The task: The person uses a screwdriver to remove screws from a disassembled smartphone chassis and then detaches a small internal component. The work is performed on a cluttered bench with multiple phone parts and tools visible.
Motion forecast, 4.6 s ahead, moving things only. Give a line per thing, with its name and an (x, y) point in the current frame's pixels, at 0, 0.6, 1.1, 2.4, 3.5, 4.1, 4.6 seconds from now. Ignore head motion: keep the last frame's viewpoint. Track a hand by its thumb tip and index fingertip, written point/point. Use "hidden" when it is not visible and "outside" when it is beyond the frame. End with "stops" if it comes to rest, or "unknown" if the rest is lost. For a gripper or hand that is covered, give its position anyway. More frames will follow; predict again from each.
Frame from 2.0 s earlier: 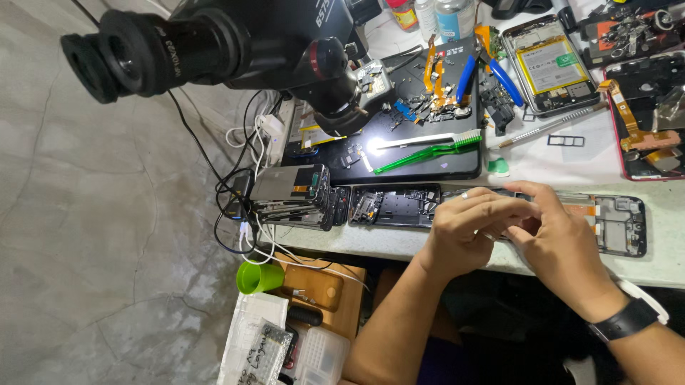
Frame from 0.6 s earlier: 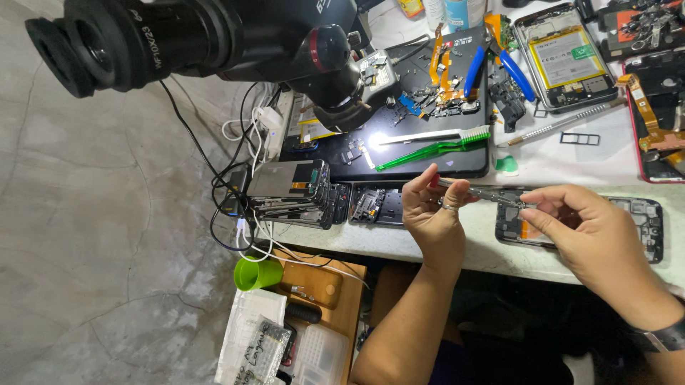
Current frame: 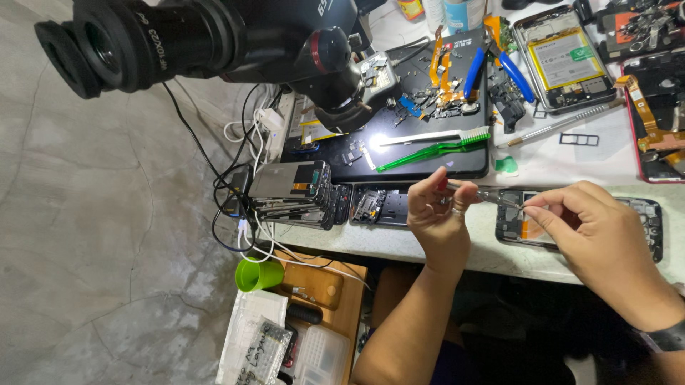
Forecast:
silver precision screwdriver with red cap: (484, 195) (486, 193) (478, 192) (469, 184) (469, 188) (471, 215) (486, 219)
left hand: (470, 191)/(445, 173) (472, 187)/(448, 170) (462, 183)/(441, 165) (457, 185)/(429, 162) (473, 192)/(430, 168) (480, 221)/(452, 198) (495, 224)/(478, 203)
right hand: (532, 214)/(536, 206) (530, 220)/(535, 207) (525, 214)/(529, 204) (544, 200)/(537, 202) (546, 201)/(535, 199) (520, 245)/(521, 216) (515, 246)/(513, 226)

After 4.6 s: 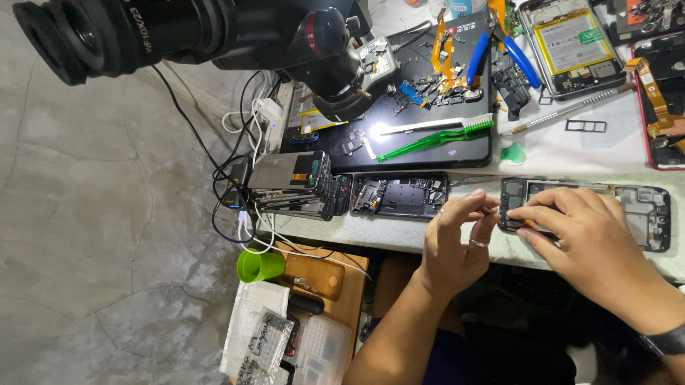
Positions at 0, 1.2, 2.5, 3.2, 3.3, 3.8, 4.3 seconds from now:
silver precision screwdriver with red cap: (487, 210) hidden (506, 211) (498, 210) (497, 209) (491, 208) (498, 217)
left hand: (497, 215)/(479, 193) (509, 207)/(512, 192) (497, 204)/(505, 195) (502, 209)/(508, 198) (500, 215)/(501, 201) (511, 210)/(491, 189) (500, 208)/(497, 197)
right hand: (517, 237)/(515, 216) (535, 229)/(530, 210) (503, 230)/(506, 220) (502, 228)/(511, 215) (504, 229)/(508, 219) stops

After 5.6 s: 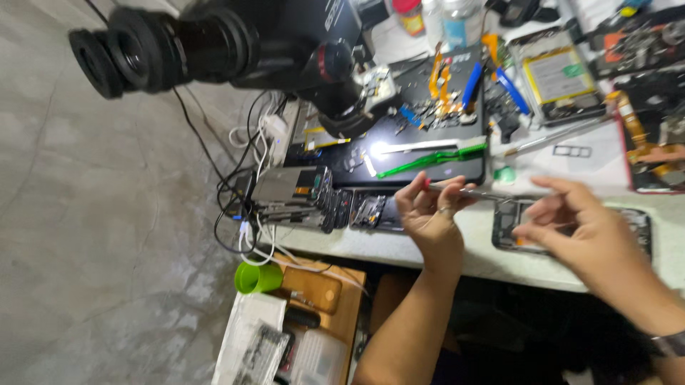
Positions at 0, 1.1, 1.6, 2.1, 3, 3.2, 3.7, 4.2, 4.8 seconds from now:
silver precision screwdriver with red cap: (471, 192) (488, 201) (492, 204) (490, 205) (467, 199) (470, 199) (469, 199) (470, 199) (477, 197)
left hand: (450, 186)/(425, 174) (480, 201)/(455, 187) (495, 208)/(471, 192) (483, 204)/(455, 190) (451, 201)/(423, 184) (456, 201)/(427, 186) (452, 202)/(424, 185) (453, 204)/(425, 187) (476, 205)/(437, 186)
right hand: (518, 231)/(527, 179) (536, 226)/(533, 212) (531, 227)/(538, 217) (532, 220)/(536, 216) (548, 203)/(534, 213) (545, 204)/(533, 214) (544, 207)/(530, 212) (544, 205)/(530, 213) (548, 203)/(535, 208)

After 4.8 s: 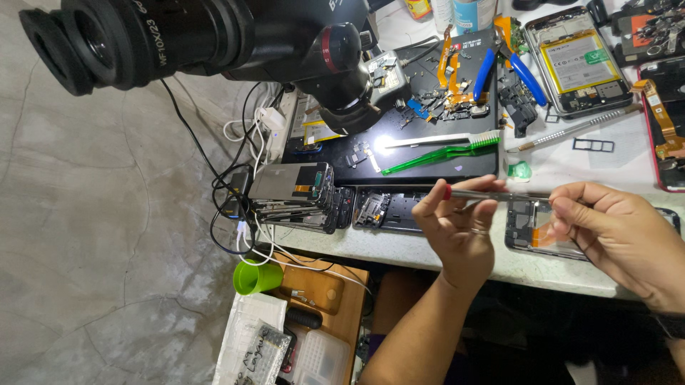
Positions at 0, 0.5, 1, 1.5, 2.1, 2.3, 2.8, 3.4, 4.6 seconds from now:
silver precision screwdriver with red cap: (492, 196) (492, 193) (489, 222) (498, 230) (502, 226) (507, 224) (514, 224) (519, 229) hidden
left hand: (491, 205)/(449, 184) (495, 203)/(449, 181) (496, 229)/(462, 201) (510, 235)/(483, 215) (515, 231)/(488, 213) (520, 230)/(495, 210) (528, 231)/(508, 211) (532, 233)/(514, 215) (554, 231)/(550, 208)
right hand: (564, 200)/(550, 205) (566, 198)/(550, 195) (559, 262)/(561, 243) (574, 272)/(562, 254) (578, 274)/(557, 251) (581, 275)/(558, 252) (583, 275)/(559, 251) (584, 278)/(558, 250) (537, 248)/(549, 244)

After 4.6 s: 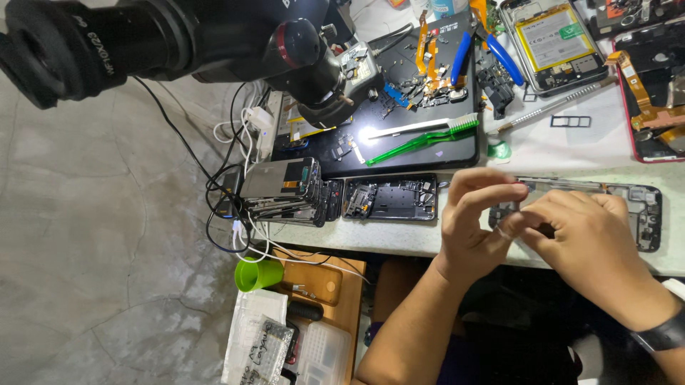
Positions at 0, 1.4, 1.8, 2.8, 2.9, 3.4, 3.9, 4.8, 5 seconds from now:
left hand: (523, 213)/(515, 190) (530, 206)/(534, 194) (522, 204)/(527, 190) (530, 206)/(539, 191) (525, 208)/(530, 188) (529, 214)/(535, 198) (532, 217)/(544, 204) (519, 229)/(544, 211) (519, 222)/(533, 197)

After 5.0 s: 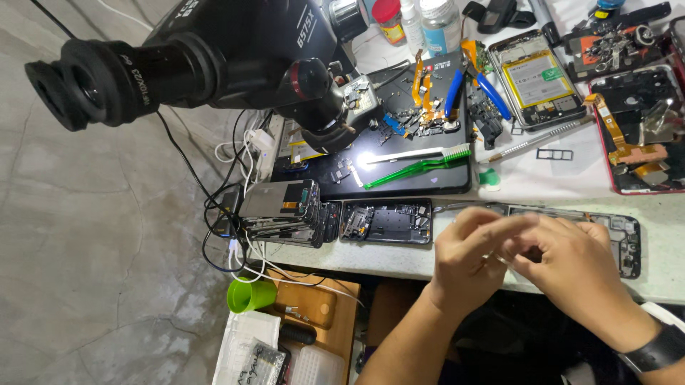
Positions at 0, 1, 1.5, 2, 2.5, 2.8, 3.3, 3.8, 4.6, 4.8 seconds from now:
silver precision screwdriver with red cap: hidden hidden hidden (431, 212) (455, 214) (455, 214) (499, 211) (484, 231) stops
phone chassis with orange flex cables: (563, 238) (563, 238) (563, 238) (563, 238) (568, 240) (577, 237) (618, 143) (586, 209) (570, 234) (557, 242)
left hand: (514, 244)/(527, 221) (506, 252)/(534, 221) (508, 256)/(534, 229) (438, 219)/(415, 190) (461, 221)/(448, 196) (471, 215)/(455, 190) (506, 224)/(519, 208) (483, 225)/(480, 194) (375, 244)/(360, 227) (380, 251)/(362, 227)
right hand: (503, 256)/(521, 252) (510, 259)/(522, 250) (507, 256)/(524, 244) (598, 216)/(597, 198) (601, 277)/(617, 208) (608, 265)/(624, 224) (621, 228)/(618, 231) (622, 221)/(613, 245) (560, 235)/(538, 224) (557, 246)/(545, 223)

